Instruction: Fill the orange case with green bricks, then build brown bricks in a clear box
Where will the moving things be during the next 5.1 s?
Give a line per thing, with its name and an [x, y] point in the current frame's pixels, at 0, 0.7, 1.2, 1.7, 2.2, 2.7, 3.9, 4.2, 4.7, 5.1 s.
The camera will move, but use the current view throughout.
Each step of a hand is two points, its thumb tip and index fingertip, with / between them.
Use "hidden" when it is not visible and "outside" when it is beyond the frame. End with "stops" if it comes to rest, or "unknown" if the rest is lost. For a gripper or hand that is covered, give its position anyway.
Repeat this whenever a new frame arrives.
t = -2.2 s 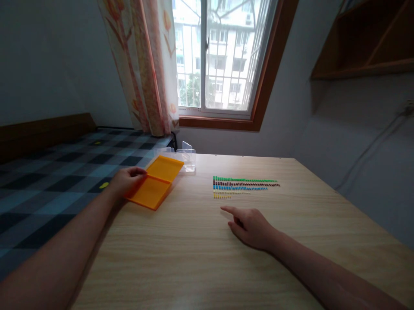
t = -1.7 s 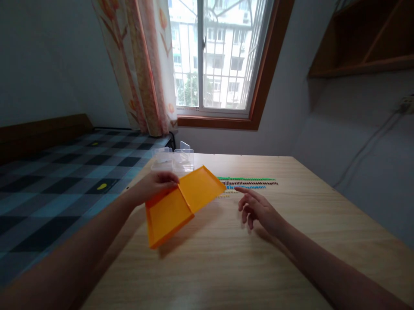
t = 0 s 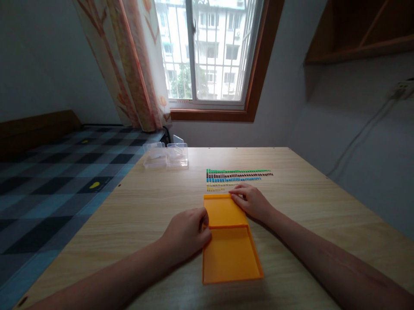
small green brick: [208, 171] [208, 171] [208, 171] [206, 170] [200, 173] hidden [221, 246] [222, 245] [222, 244] [218, 242]
left hand: [204, 232]/[204, 231] [211, 222]/[208, 217] [194, 176]/[198, 171] [198, 173]/[204, 171] [200, 173]/[199, 175] [203, 194]/[201, 193] [199, 228]/[213, 229] stops
right hand: [233, 196]/[228, 196] [236, 196]/[231, 195] [241, 187]/[238, 191] [240, 188]/[238, 192] [241, 187]/[238, 191] [243, 188]/[240, 192] [225, 247]/[220, 246] [219, 246]/[223, 247] [230, 248]/[232, 251] [225, 244]/[229, 249]

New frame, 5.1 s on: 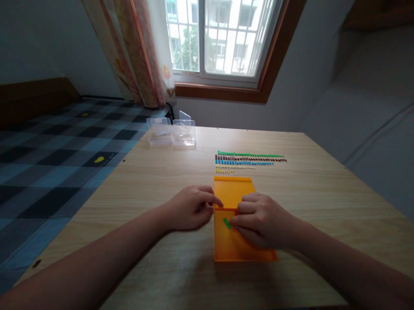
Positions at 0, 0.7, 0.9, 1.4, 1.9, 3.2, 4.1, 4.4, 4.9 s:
small green brick: [227, 223] [218, 217] stops
small green brick: [219, 152] [219, 152] [219, 152] [219, 152] [219, 152] [218, 150] [232, 226] [229, 228] [225, 223]
right hand: [235, 225]/[237, 230] [228, 222]/[224, 224] [228, 222]/[225, 224] [238, 200]/[231, 200] [221, 144]/[221, 144] [216, 147]/[217, 143] [237, 232]/[240, 231] [233, 233]/[235, 229] [232, 226]/[232, 230]

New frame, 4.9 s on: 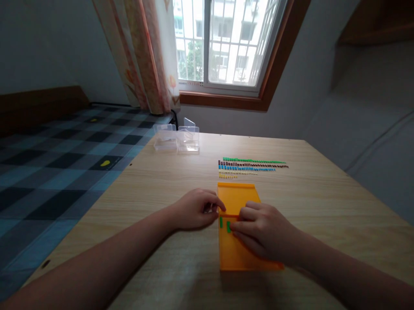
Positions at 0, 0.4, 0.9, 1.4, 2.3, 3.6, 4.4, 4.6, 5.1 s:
small green brick: [224, 159] [224, 159] [224, 159] [224, 159] [224, 159] [219, 158] [226, 211] [229, 235] [227, 234]
right hand: [236, 230]/[236, 235] [231, 227]/[231, 230] [231, 227]/[230, 230] [238, 219]/[235, 223] [223, 158]/[225, 154] [218, 157]/[221, 154] [238, 232]/[235, 238] [232, 235]/[233, 238] [234, 238]/[233, 243]

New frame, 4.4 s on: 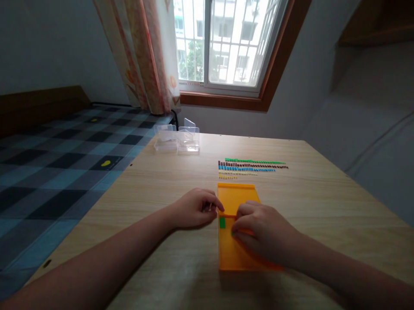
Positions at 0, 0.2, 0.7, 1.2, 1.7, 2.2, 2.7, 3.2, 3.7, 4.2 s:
small green brick: [226, 211] [229, 235] [227, 234] [224, 230] stops
right hand: [238, 232]/[235, 238] [232, 235]/[233, 238] [234, 238]/[233, 244] [230, 234]/[227, 240] [230, 231]/[225, 238] [252, 173]/[245, 174] [234, 153]/[232, 153] [226, 157]/[230, 158] [226, 159]/[227, 156] [220, 160]/[221, 156]

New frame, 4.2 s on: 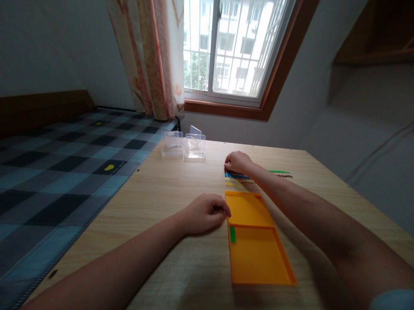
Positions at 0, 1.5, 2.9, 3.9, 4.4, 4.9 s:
small green brick: [226, 166] [245, 235] [239, 231] stops
left hand: [220, 217]/[230, 220] [226, 222]/[233, 225] [226, 224]/[233, 225] [221, 219]/[229, 220] stops
right hand: [225, 167]/[226, 163] [249, 236]/[249, 244] [246, 232]/[246, 239] [241, 163]/[239, 164] [234, 165]/[233, 164] [232, 162]/[232, 162]

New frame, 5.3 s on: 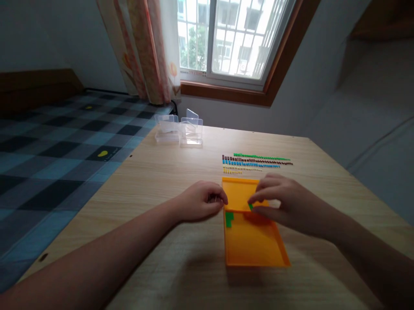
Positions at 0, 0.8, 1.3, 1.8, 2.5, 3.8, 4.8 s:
small green brick: [251, 207] [239, 226] [233, 222] stops
small green brick: [235, 155] [235, 155] [235, 155] [235, 155] [235, 155] [233, 155] [240, 224]
left hand: [219, 204]/[226, 208] [220, 206]/[229, 210] [219, 207]/[228, 210] [219, 207]/[228, 211] [219, 203]/[224, 207] [218, 199]/[220, 201] [220, 199]/[222, 202]
right hand: [250, 204]/[248, 206] [246, 230]/[242, 236] [244, 227]/[235, 231] [242, 225]/[238, 232] [258, 202]/[250, 203] [234, 155]/[233, 153] [241, 224]/[243, 228]

